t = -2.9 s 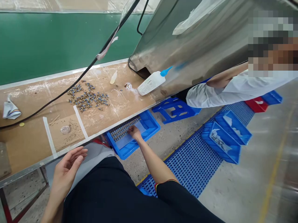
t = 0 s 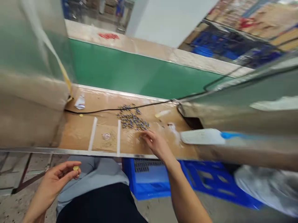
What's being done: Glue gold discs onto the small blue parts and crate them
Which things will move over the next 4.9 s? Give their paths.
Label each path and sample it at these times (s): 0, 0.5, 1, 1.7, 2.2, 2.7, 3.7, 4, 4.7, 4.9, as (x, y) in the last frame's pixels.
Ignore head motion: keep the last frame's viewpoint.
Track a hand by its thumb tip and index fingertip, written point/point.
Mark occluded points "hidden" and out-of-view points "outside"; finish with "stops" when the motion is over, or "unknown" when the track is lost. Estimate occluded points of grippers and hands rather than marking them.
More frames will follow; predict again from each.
gold disc: (76, 168) (89, 159) (101, 149) (98, 146) stops
small blue metal part: hidden hidden (139, 137) (111, 137) (110, 138) (111, 138) stops
left hand: (79, 168)/(81, 163) (100, 152)/(102, 149) (103, 151)/(104, 145) (100, 147)/(101, 143) stops
right hand: (145, 137)/(142, 137) (144, 138)/(143, 139) (138, 139)/(139, 137) (115, 137)/(112, 137) (114, 137)/(110, 136) (115, 138)/(110, 137) (115, 139)/(110, 137) (115, 138)/(111, 137) stops

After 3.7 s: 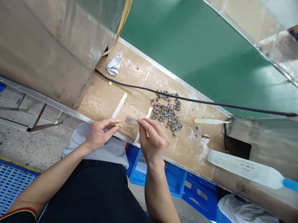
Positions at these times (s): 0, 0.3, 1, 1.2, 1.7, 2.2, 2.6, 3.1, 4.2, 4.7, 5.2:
gold disc: (118, 125) (118, 125) (117, 125) (117, 125) (117, 125) (118, 125) (124, 131) (127, 135) (127, 142) (134, 149) (135, 150)
small blue metal part: (136, 121) (137, 121) (140, 122) (139, 122) (138, 122) (139, 122) (135, 133) (131, 136) (130, 142) (133, 147) (134, 149)
left hand: (120, 127)/(122, 122) (119, 127)/(122, 122) (120, 127)/(122, 122) (119, 128)/(121, 122) (119, 128)/(121, 123) (120, 128)/(121, 122) (126, 135)/(129, 128) (128, 138)/(134, 131) (128, 143)/(135, 136) (128, 144)/(137, 142) (130, 145)/(140, 145)
right hand: (141, 124)/(136, 120) (142, 124)/(138, 120) (144, 123)/(141, 121) (144, 124)/(140, 122) (144, 124)/(139, 122) (144, 124)/(141, 121) (140, 135)/(140, 133) (135, 138)/(134, 136) (133, 148)/(133, 146) (137, 144)/(139, 143) (137, 144)/(141, 146)

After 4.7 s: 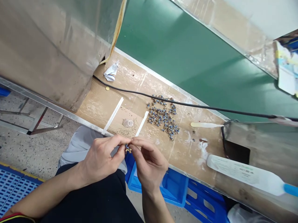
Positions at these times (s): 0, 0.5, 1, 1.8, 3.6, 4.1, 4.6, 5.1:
gold disc: (129, 150) (130, 151) (140, 152) hidden hidden hidden hidden (106, 129)
small blue metal part: (128, 148) (129, 150) (140, 152) hidden hidden hidden hidden hidden
small blue metal part: hidden hidden hidden hidden hidden hidden (154, 133) (135, 126)
left hand: (123, 145)/(132, 143) (125, 146)/(134, 146) (141, 155)/(138, 146) (138, 167)/(140, 153) (21, 66)/(32, 65) unknown
right hand: (132, 145)/(133, 144) (131, 146)/(135, 147) (145, 156)/(145, 153) (154, 161)/(155, 163) unknown

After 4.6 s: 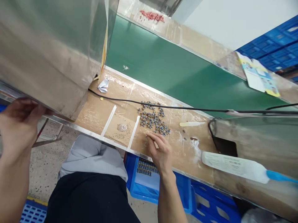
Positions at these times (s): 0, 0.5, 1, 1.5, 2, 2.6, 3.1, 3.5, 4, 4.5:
gold disc: hidden (103, 134) (104, 129) (104, 130) (104, 129) (104, 130) (104, 130) (104, 130) (109, 135) (115, 141)
gold disc: hidden (103, 134) (104, 129) (104, 130) (104, 129) (104, 130) (104, 130) (104, 130) (109, 135) (115, 141)
small blue metal part: (147, 136) (128, 130) (125, 128) (124, 128) (127, 128) (127, 129) (127, 129) (127, 129) (130, 133) (118, 140)
left hand: (53, 111)/(47, 110) (105, 136)/(106, 132) (105, 132)/(107, 126) (105, 132)/(107, 126) (106, 132)/(107, 127) (106, 132)/(107, 127) (106, 133)/(107, 127) (106, 132)/(107, 127) (110, 138)/(112, 131) (116, 144)/(121, 137)
right hand: (148, 137)/(145, 135) (133, 130)/(130, 129) (129, 129)/(125, 127) (129, 131)/(124, 128) (131, 130)/(127, 127) (132, 129)/(128, 127) (131, 129)/(127, 128) (132, 130)/(128, 128) (133, 135)/(131, 132) (122, 142)/(120, 140)

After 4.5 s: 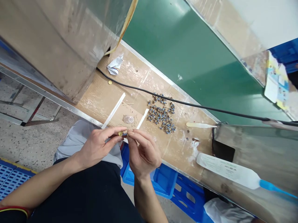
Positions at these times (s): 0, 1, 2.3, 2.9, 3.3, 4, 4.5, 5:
gold disc: (121, 133) (120, 136) (123, 143) (127, 145) (135, 151) (145, 162) (146, 162) (141, 163)
small blue metal part: (125, 133) (122, 137) (124, 146) (128, 147) (136, 152) (148, 162) (149, 164) (141, 164)
left hand: (122, 137)/(129, 129) (121, 139)/(128, 130) (120, 142)/(133, 130) (124, 144)/(140, 129) (137, 150)/(138, 133) (144, 162)/(147, 148) (146, 165)/(149, 150) (140, 160)/(145, 148)
right hand: (129, 136)/(128, 133) (127, 141)/(124, 138) (127, 143)/(127, 141) (131, 144)/(130, 143) (136, 153)/(145, 154) (147, 163)/(152, 161) (147, 164)/(154, 164) (140, 164)/(155, 168)

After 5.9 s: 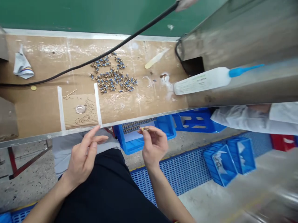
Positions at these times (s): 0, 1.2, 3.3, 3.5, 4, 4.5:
left hand: (96, 142)/(99, 125) (83, 140)/(84, 126) unknown
right hand: (143, 131)/(147, 129) (146, 121)/(147, 125) (110, 99)/(108, 98) (110, 99)/(108, 98) (110, 102)/(106, 102) (109, 106)/(104, 105)

